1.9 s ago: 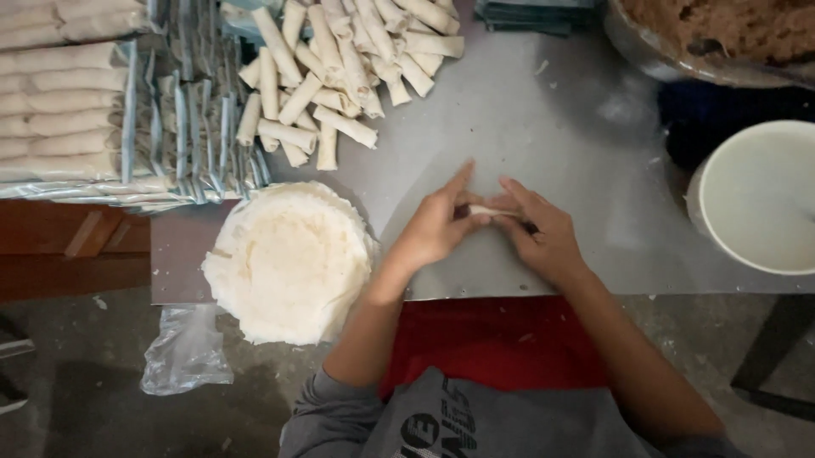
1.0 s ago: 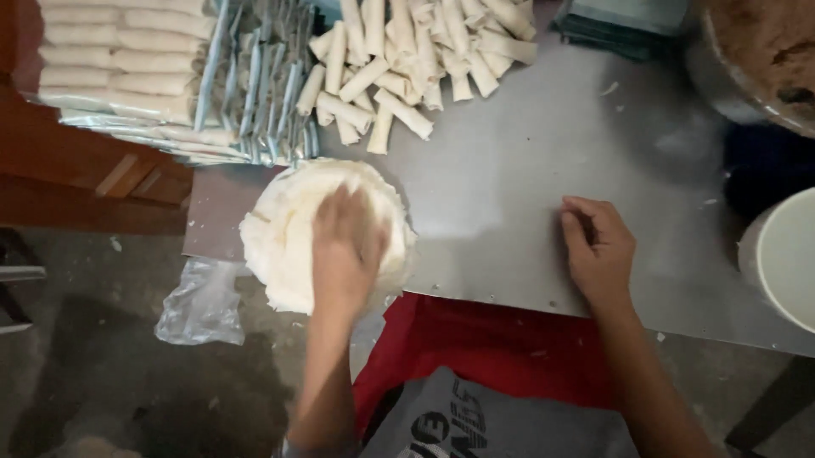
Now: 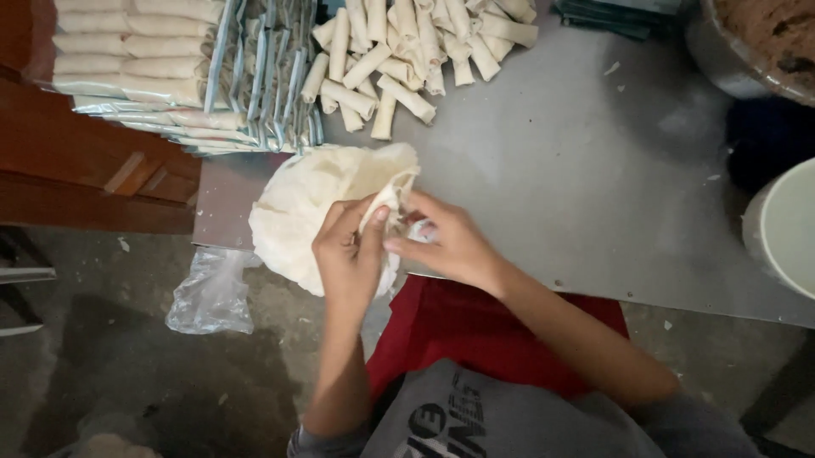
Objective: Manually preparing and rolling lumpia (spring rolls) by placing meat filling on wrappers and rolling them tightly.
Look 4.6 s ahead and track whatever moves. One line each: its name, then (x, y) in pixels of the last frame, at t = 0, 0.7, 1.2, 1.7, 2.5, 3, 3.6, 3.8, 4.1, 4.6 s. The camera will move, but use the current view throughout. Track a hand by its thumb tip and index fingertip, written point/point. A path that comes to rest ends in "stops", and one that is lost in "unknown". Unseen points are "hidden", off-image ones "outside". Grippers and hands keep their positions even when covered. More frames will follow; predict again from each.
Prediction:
thin bunch of lumpia wrappers: (379, 204) (412, 244) (455, 203) (481, 213) (494, 196) (520, 218) (525, 246) (525, 244) (537, 233) (544, 221)
left hand: (379, 209)/(382, 198) (310, 206)/(336, 207) (423, 207)/(433, 217) (442, 208)/(462, 199) (422, 195)/(434, 185) (477, 197)/(505, 191) (508, 229)/(526, 208) (521, 227)/(539, 211) (452, 204)/(461, 193) (518, 232)/(477, 177)
right hand: (397, 243)/(404, 206) (454, 202)/(466, 202) (468, 230)/(480, 181) (511, 196)/(527, 150) (594, 184)/(556, 185) (539, 214)/(536, 217) (540, 237)/(549, 225) (549, 222)/(555, 215) (612, 204)/(614, 204) (607, 202)/(606, 195)

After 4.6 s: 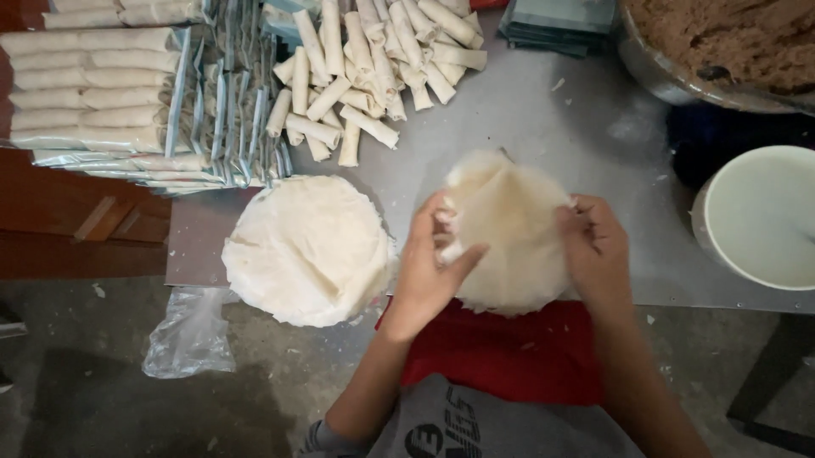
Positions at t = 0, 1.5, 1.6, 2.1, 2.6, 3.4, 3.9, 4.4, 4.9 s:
thin bunch of lumpia wrappers: (507, 232) (335, 234) (373, 215) hidden hidden hidden hidden hidden hidden
stack of round lumpia wrappers: (307, 251) (207, 239) (281, 239) (315, 242) stops
lumpia wrapper / spring roll: hidden hidden hidden hidden hidden hidden (310, 243) (332, 243) (469, 197)
left hand: (481, 244)/(439, 195) (177, 309)/(160, 277) (265, 321)/(274, 268) (336, 275)/(335, 262) (356, 256)/(350, 254) (336, 295)/(307, 254) (315, 243)/(312, 249) (304, 251)/(302, 253) (432, 245)/(387, 189)
right hand: (563, 208)/(562, 201) (390, 273)/(388, 218) (378, 277)/(372, 226) (431, 244)/(422, 258) (381, 300)/(363, 296) (388, 319)/(372, 306) (355, 303)/(342, 266) (375, 193)/(366, 183) (500, 182)/(483, 144)

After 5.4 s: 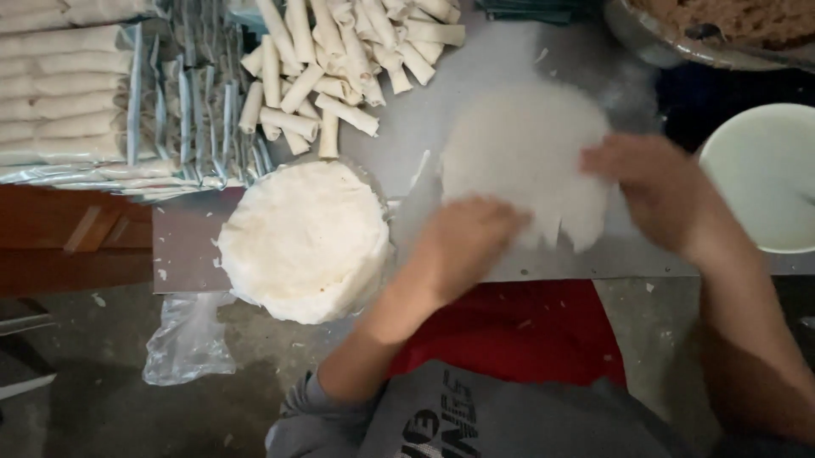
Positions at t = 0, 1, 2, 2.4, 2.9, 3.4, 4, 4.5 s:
lumpia wrapper / spring roll: (525, 163) (520, 214) (529, 224) (529, 224) (529, 224) (529, 224) (527, 194) (533, 205)
metal fork: (758, 47) (758, 47) (765, 21) (768, 8) (604, 233) (669, 173) (766, 83) (766, 83)
left hand: (508, 241)/(528, 222) (538, 333)/(569, 266) (488, 247)/(491, 243) (517, 267)/(515, 214) (526, 280)/(495, 202) (496, 293)/(503, 254) (521, 228)/(522, 228) (485, 237)/(492, 233)
right hand: (629, 182)/(585, 163) (562, 156)/(558, 119) outside/(805, 22) (814, 38)/(810, 40) (658, 221)/(634, 225) (747, 177)/(721, 149) (551, 247)/(543, 229) (559, 236)/(553, 248)

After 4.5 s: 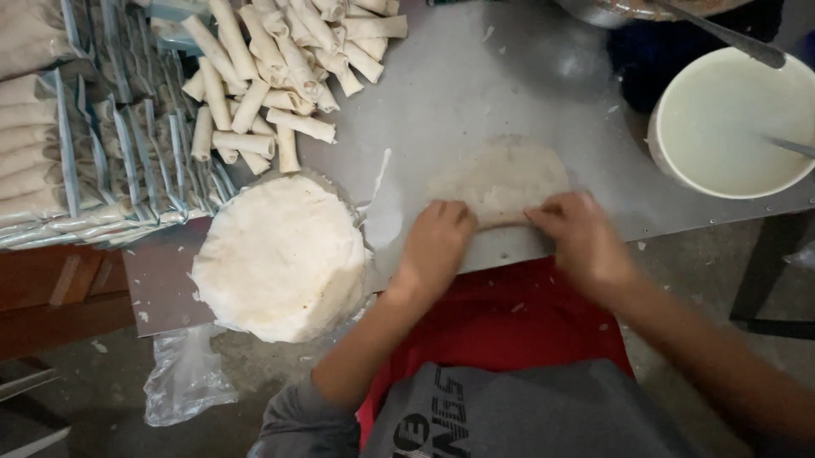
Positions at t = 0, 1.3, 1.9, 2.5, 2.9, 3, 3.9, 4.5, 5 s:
lumpia wrapper / spring roll: (500, 188) (492, 188) (491, 186) (492, 185) (493, 181) (494, 181) (500, 180) (495, 173) (503, 153)
left hand: (461, 227)/(468, 222) (498, 239)/(512, 220) (499, 238)/(511, 217) (479, 218)/(483, 215) (489, 216)/(492, 203) (493, 220)/(499, 204) (486, 191)/(493, 182) (481, 168)/(481, 165) (483, 172)/(491, 155)
right hand: (532, 215)/(529, 228) (531, 192)/(515, 171) (488, 162)/(472, 140) (511, 229)/(509, 222) (524, 193)/(512, 190) (523, 210)/(511, 210) (526, 207)/(515, 206) (501, 173)/(504, 171) (499, 150)/(498, 146)

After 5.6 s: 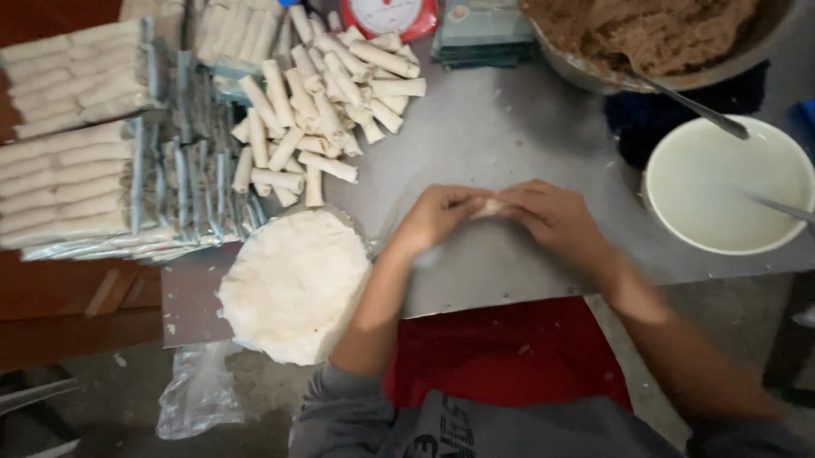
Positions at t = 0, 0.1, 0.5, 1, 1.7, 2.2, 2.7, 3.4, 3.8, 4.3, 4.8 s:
lumpia wrapper / spring roll: (489, 206) (494, 216) (291, 87) hidden hidden hidden hidden hidden hidden hidden hidden
left hand: (489, 203)/(496, 196) (484, 218)/(493, 203) (301, 119)/(292, 105) (330, 70)/(268, 54) (390, 146)/(404, 119) (315, 118)/(268, 75) (475, 213)/(470, 192) (354, 266)/(327, 246) (368, 276)/(332, 254) (328, 278)/(326, 273) (321, 325)/(307, 298)
right hand: (502, 210)/(494, 200) (497, 218)/(494, 206) (511, 205)/(500, 211) (504, 211)/(496, 213) (501, 212)/(492, 207) (504, 212)/(494, 213) (501, 205)/(492, 205) (474, 205)/(469, 203) (410, 267)/(412, 272) (395, 358)/(361, 355) (406, 289)/(394, 289)

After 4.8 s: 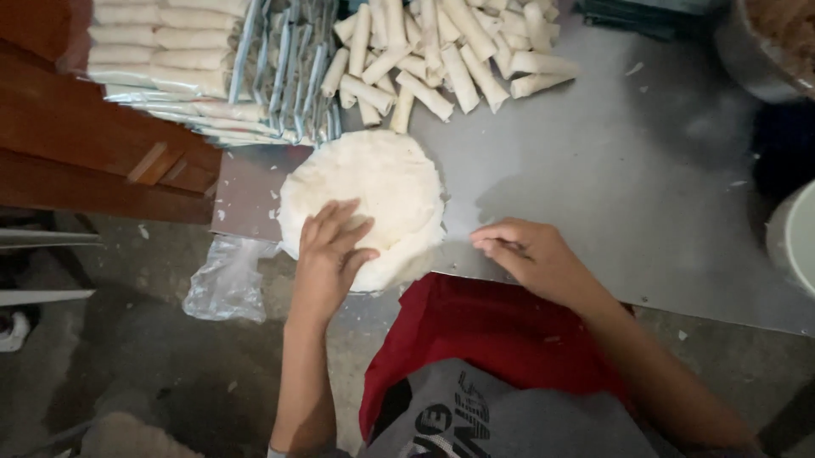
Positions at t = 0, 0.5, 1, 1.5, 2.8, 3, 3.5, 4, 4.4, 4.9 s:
stack of round lumpia wrappers: (362, 210) (362, 210) (362, 210) (364, 208) (350, 193) (356, 198) (363, 208) stops
thin bunch of lumpia wrappers: (364, 210) (427, 197) (435, 198) (604, 208) (403, 125) (403, 125) (403, 125) hidden hidden hidden
round lumpia wrapper: hidden hidden hidden hidden (354, 187) (356, 203) (341, 218) (176, 246) (366, 191) (504, 184)
left hand: (379, 254)/(372, 222) (452, 249)/(440, 233) (401, 211)/(407, 209) (287, 199)/(287, 191) (393, 218)/(391, 213) (350, 208)/(362, 214) (293, 194)/(299, 190) (258, 204)/(265, 197) (400, 181)/(419, 181) (567, 249)/(540, 211)
right hand: (484, 244)/(468, 240) (464, 229)/(456, 221) (458, 236)/(453, 222) (656, 233)/(637, 196) (410, 223)/(408, 195) (415, 223)/(416, 194) (414, 189)/(415, 162) (357, 228)/(348, 191) (507, 177)/(473, 169) (559, 222)/(562, 211)

